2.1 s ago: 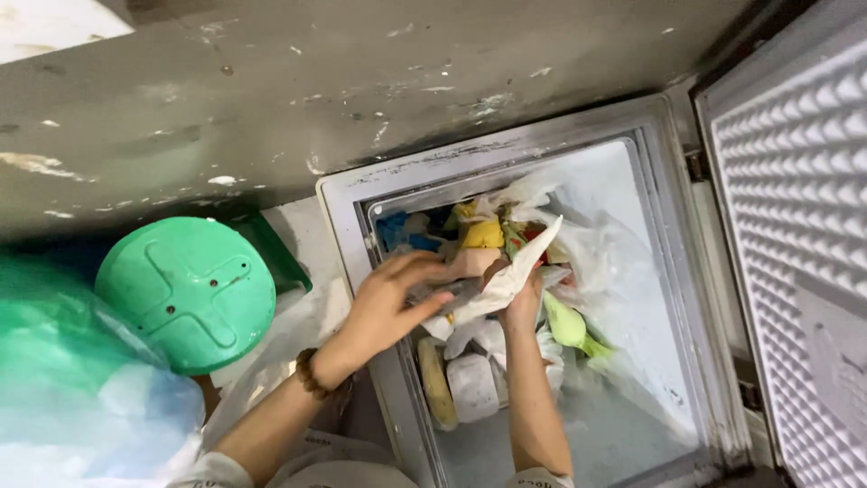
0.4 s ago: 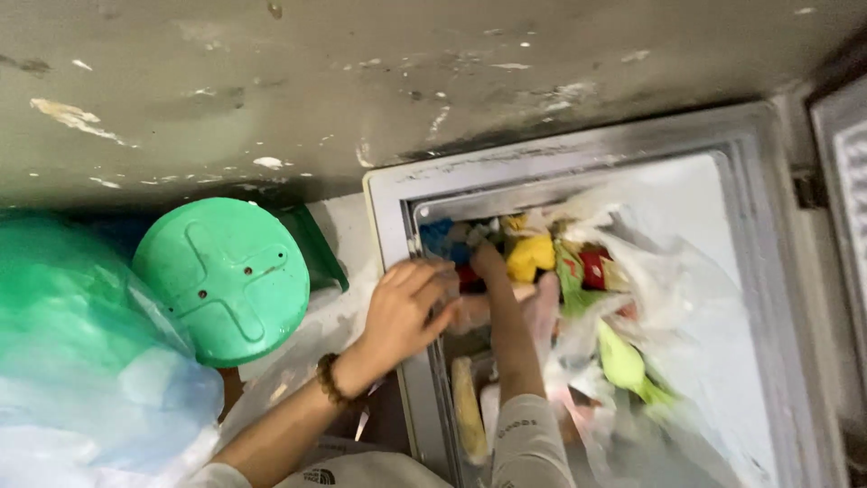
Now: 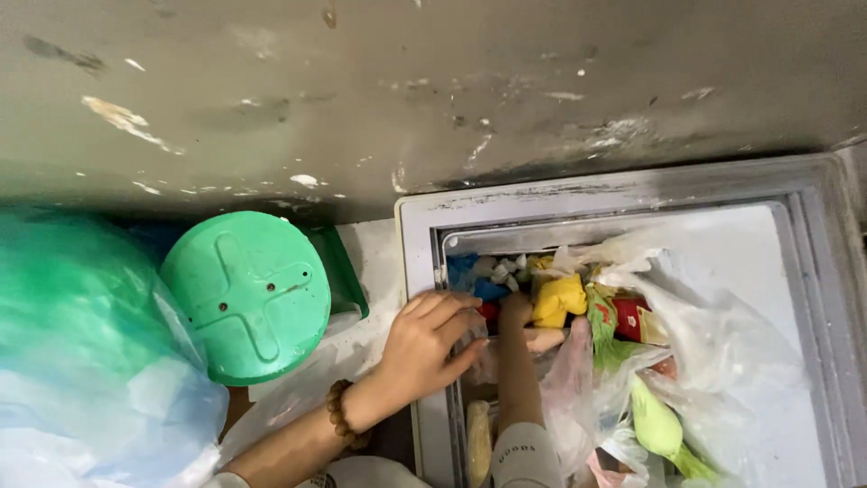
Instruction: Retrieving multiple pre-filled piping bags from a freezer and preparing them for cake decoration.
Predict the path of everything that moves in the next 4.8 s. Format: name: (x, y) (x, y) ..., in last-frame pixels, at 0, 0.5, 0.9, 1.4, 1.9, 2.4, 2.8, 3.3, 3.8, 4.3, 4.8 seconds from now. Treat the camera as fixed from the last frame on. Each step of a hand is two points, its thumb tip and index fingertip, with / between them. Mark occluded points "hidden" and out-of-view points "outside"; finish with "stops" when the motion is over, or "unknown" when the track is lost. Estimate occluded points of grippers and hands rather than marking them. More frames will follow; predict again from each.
pale peach filled piping bag: hidden (577, 341) (609, 474) outside outside hidden outside outside hidden outside outside
left hand: (477, 342)/(473, 323) (484, 370)/(479, 347) outside/(565, 466) outside outside unknown
right hand: (490, 292)/(503, 290) (557, 346)/(571, 334) outside outside outside outside outside outside unknown

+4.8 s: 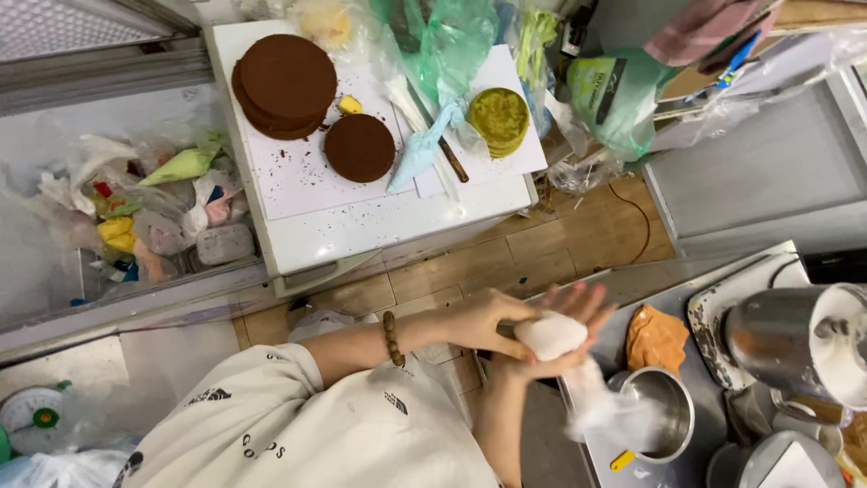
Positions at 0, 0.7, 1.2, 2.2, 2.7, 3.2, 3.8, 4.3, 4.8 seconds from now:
pale peach filled piping bag: (562, 346) (603, 362) (609, 437) (664, 483) outside outside stops
light blue piping bag: (425, 144) (425, 144) (420, 196) (635, 376) (617, 396) (637, 381) outside outside outside
left hand: (528, 362)/(535, 335) (494, 330)/(516, 298) (445, 184)/(429, 181) (622, 348)/(619, 334) (544, 413)/(562, 403) (622, 383)/(635, 376) (587, 392)/(586, 376) (553, 176)/(551, 178) (601, 261)/(611, 257)
right hand: (595, 341)/(612, 302) (669, 380)/(628, 366) (681, 464)/(665, 449) (662, 433)/(667, 436) outside/(679, 486) (648, 461)/(631, 455) outside/(626, 483) unknown

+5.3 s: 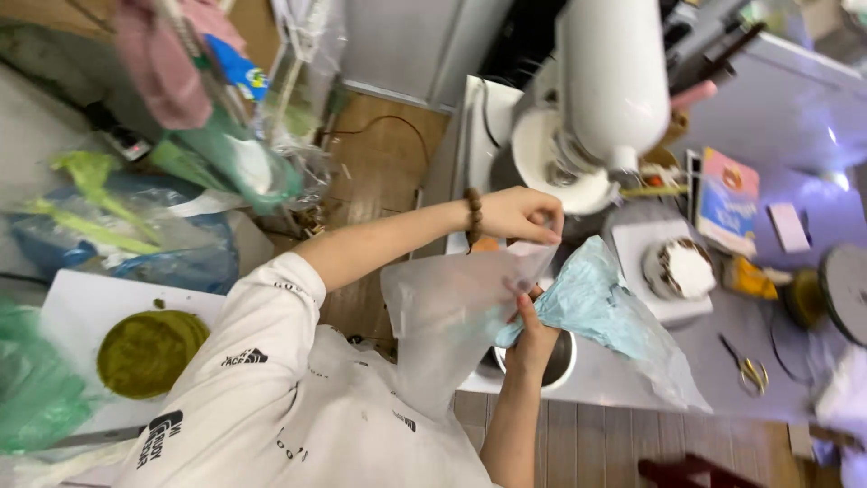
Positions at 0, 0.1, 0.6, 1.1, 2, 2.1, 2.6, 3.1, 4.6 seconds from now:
light blue piping bag: (580, 301) (586, 324) (613, 409) (549, 370) (593, 455) (613, 458) (529, 396) (528, 408) (552, 402)
clear plastic piping bag: (447, 312) (461, 323) (508, 346) (498, 354) (485, 379) (472, 353) (455, 348) (494, 356) (515, 392)
left hand: (552, 250)/(548, 243) (539, 252)/(543, 239) (467, 332)/(472, 327) (455, 370)/(485, 370) (446, 359)/(440, 357) (445, 354)/(436, 351) (468, 386)/(460, 379) (496, 417)/(493, 406) (490, 405)/(500, 378)
right hand: (523, 297)/(530, 285) (529, 310)/(539, 303) (581, 378)/(587, 371) (514, 365)/(516, 351) (580, 440)/(554, 437) (617, 453)/(587, 453) (518, 387)/(498, 376) (517, 403)/(504, 383) (527, 382)/(529, 366)

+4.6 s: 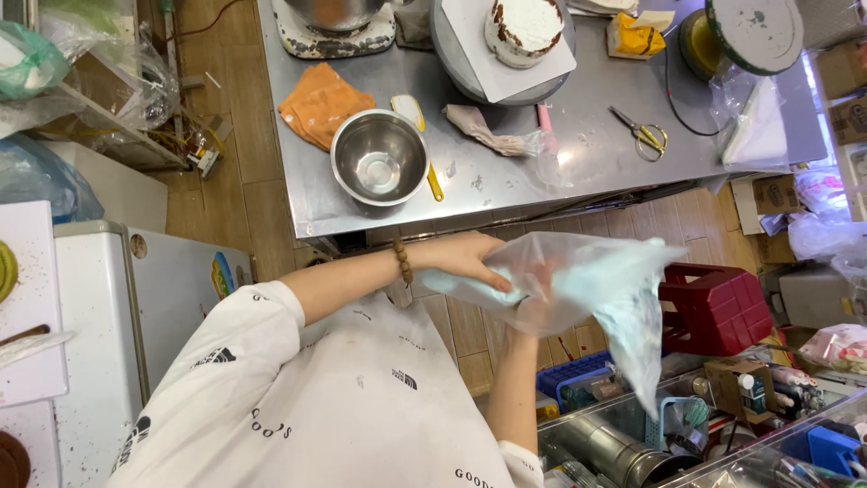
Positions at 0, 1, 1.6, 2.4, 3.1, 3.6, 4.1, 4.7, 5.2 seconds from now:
light blue piping bag: (569, 282) (492, 239) (590, 206) outside outside hidden hidden hidden hidden
clear plastic piping bag: (528, 278) (469, 263) (532, 198) (219, 132) outside outside (207, 213) (333, 195) (369, 261)
left hand: (505, 294)/(512, 267) (450, 270)/(452, 257) (517, 251)/(521, 238) (250, 223)/(256, 223) outside (39, 300)/outside outside (285, 157)/(282, 155) (352, 218)/(277, 96)
right hand: (540, 266)/(540, 250) (505, 232)/(487, 226) (563, 190)/(545, 187) outside outside outside (211, 102)/(207, 105) (403, 171)/(386, 143) (481, 155)/(448, 72)

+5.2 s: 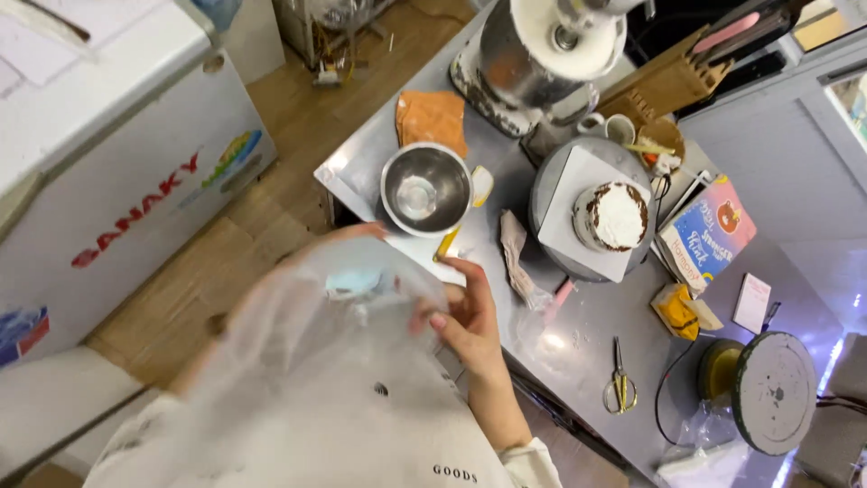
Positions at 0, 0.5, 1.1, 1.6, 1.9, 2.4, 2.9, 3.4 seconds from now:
pale peach filled piping bag: (522, 268) (507, 253) (586, 310) (551, 243) (531, 235) (612, 230) (538, 213) (508, 179)
clear plastic piping bag: (332, 332) (379, 318) (412, 282) (422, 274) (416, 276) (404, 257) (424, 258) (431, 233)
left hand: (340, 300)/(349, 213) (381, 269)/(383, 217) (397, 241)/(403, 212) (406, 246)/(411, 202) (410, 240)/(413, 201) (401, 235)/(405, 192) (405, 240)/(404, 188) (391, 230)/(393, 176)
right hand: (438, 309)/(445, 259) (516, 248)/(480, 232) (600, 314)/(602, 312) (597, 247)/(537, 265) (560, 243)/(523, 253) (614, 253)/(644, 203) (581, 202)/(519, 232) (503, 155)/(482, 191)

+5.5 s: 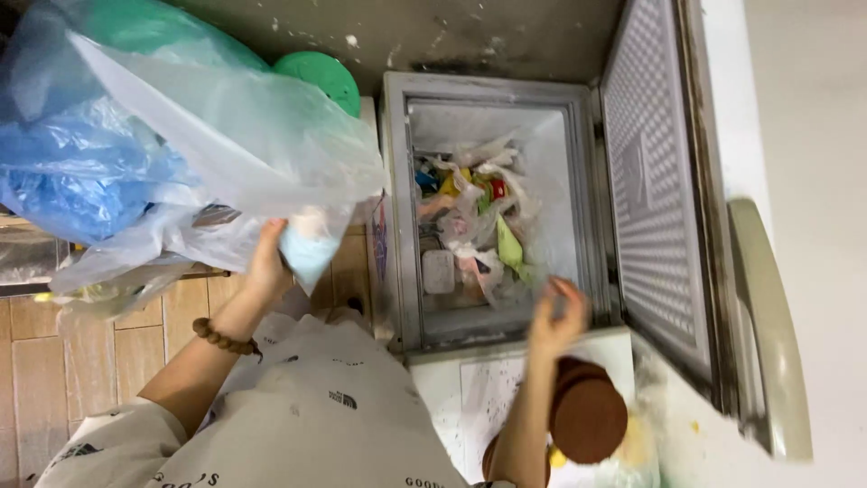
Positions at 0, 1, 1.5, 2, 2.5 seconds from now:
clear plastic piping bag: (264, 156) (347, 194) (380, 230) (440, 328) outside
nearly empty peach piping bag: hidden (487, 224) (549, 330) (523, 365) outside
left hand: (274, 218)/(300, 209) (351, 252)/(351, 232) (348, 250)/(361, 227) (376, 346)/(426, 319) outside
right hand: (549, 291)/(557, 286) (508, 229)/(502, 220) (685, 403)/(663, 361) (602, 386)/(552, 361) outside

